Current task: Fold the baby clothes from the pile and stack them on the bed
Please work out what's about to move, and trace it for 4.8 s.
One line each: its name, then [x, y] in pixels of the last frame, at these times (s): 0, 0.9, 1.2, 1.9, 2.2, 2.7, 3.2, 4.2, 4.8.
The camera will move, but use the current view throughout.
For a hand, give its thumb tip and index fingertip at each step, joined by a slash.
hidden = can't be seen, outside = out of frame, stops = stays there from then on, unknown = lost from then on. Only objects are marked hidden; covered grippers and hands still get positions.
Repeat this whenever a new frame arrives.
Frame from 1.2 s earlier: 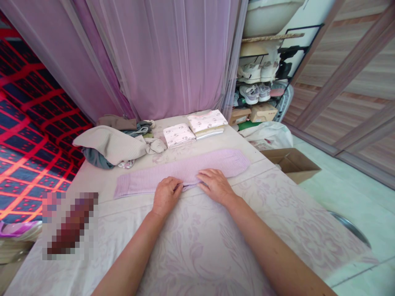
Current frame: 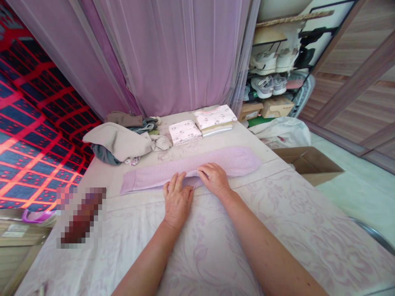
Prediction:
left hand: [191, 191]/[191, 191] [187, 188]/[190, 187] [189, 190]/[191, 187] [187, 186]/[190, 184] [194, 195]/[199, 186] [203, 196]/[201, 182] [194, 200]/[192, 188] [179, 189]/[186, 185] [186, 188]/[188, 184]
right hand: [198, 171]/[195, 172] [198, 170]/[195, 171] [199, 170]/[196, 168] [202, 185]/[199, 184] [203, 185]/[198, 181] [203, 185]/[199, 181] [197, 179]/[195, 176] [206, 180]/[200, 182] [207, 182]/[201, 181]

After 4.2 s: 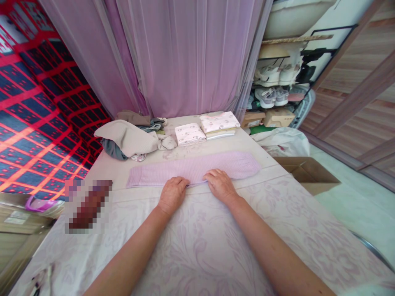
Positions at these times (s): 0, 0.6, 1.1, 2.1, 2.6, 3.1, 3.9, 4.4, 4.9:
left hand: [183, 186]/[189, 183] [189, 185]/[191, 182] [155, 179]/[157, 179] [134, 179]/[131, 186] [146, 175]/[144, 168] [195, 185]/[199, 179] [191, 184]/[196, 181] [217, 192]/[215, 175] [216, 190]/[215, 175]
right hand: [209, 179]/[203, 181] [209, 181]/[203, 180] [209, 182]/[203, 182] [208, 182]/[203, 182] [207, 182]/[203, 182] [229, 178]/[224, 174] [235, 176]/[230, 175] [237, 173]/[232, 173] [240, 170]/[235, 164]

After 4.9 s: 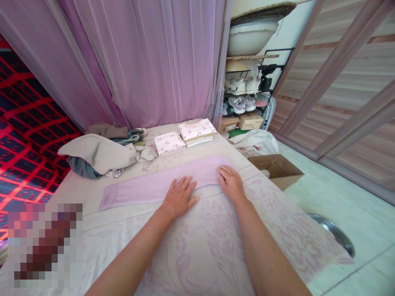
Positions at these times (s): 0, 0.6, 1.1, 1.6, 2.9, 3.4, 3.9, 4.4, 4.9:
left hand: [198, 198]/[197, 183] [198, 197]/[199, 182] [198, 192]/[198, 181] [212, 181]/[211, 179] [182, 201]/[185, 187] [173, 205]/[175, 190] [167, 207]/[171, 195] [168, 211]/[173, 197] [160, 186]/[158, 176]
right hand: [220, 175]/[215, 170] [211, 171]/[207, 164] [232, 176]/[228, 170] [222, 180]/[219, 174] [191, 182]/[188, 173] [209, 179]/[210, 170] [201, 185]/[198, 177] [179, 197]/[176, 185] [181, 178]/[179, 170]

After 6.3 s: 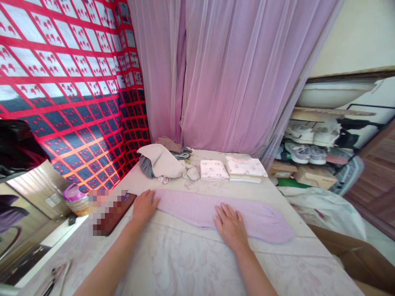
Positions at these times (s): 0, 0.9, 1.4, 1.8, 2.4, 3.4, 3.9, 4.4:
lilac ribbed baby pants: [213, 210] [224, 215] [226, 213] [227, 213] [230, 213] stops
left hand: [159, 198]/[156, 193] [183, 193]/[181, 183] [197, 206]/[195, 203] [201, 208]/[200, 206] [199, 205]/[199, 199] [192, 208]/[189, 194] [189, 199]/[189, 191] [184, 195]/[185, 193]
right hand: [217, 217]/[216, 207] [226, 215]/[221, 208] [225, 215]/[220, 209] [224, 215]/[220, 209] [225, 215]/[219, 209] [203, 204]/[208, 191] [193, 205]/[194, 195] [192, 207]/[194, 196]

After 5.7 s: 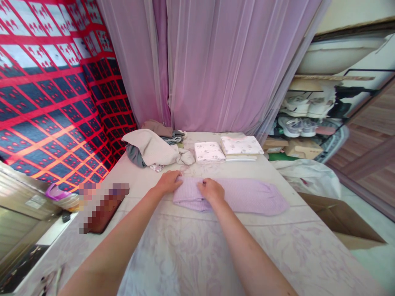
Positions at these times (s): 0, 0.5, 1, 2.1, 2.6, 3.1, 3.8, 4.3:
lilac ribbed baby pants: [227, 195] [227, 195] [226, 195] [225, 194] [213, 195] stops
left hand: [181, 182]/[181, 178] [179, 181]/[179, 180] [176, 182]/[176, 183] [183, 177]/[179, 182] [146, 185]/[149, 176] [156, 181]/[158, 178] [156, 184]/[153, 179] [154, 189]/[150, 177]
right hand: [199, 183]/[202, 185] [195, 187]/[195, 187] [199, 190]/[198, 194] [188, 177]/[188, 178] [189, 175]/[185, 175] [191, 180]/[190, 180] stops

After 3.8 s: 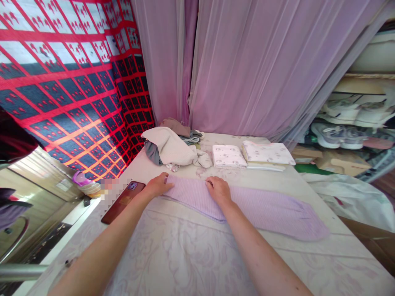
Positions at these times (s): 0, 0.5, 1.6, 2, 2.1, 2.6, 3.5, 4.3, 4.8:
lilac ribbed baby pants: [235, 205] [234, 205] [233, 205] [231, 205] [231, 204] [233, 205] [241, 206] [246, 206] [248, 206]
left hand: [172, 184]/[168, 178] [169, 189]/[165, 176] [168, 185]/[165, 176] [169, 186]/[163, 187] [168, 186]/[164, 187] [167, 189]/[168, 187] [188, 180]/[186, 176] [207, 199]/[204, 185] [199, 187]/[194, 187]
right hand: [207, 183]/[205, 183] [207, 183]/[206, 183] [199, 190]/[196, 184] [193, 195]/[194, 183] [199, 189]/[198, 180] [206, 183]/[204, 184] [198, 193]/[193, 188] [217, 196]/[221, 180] [218, 198]/[219, 188]

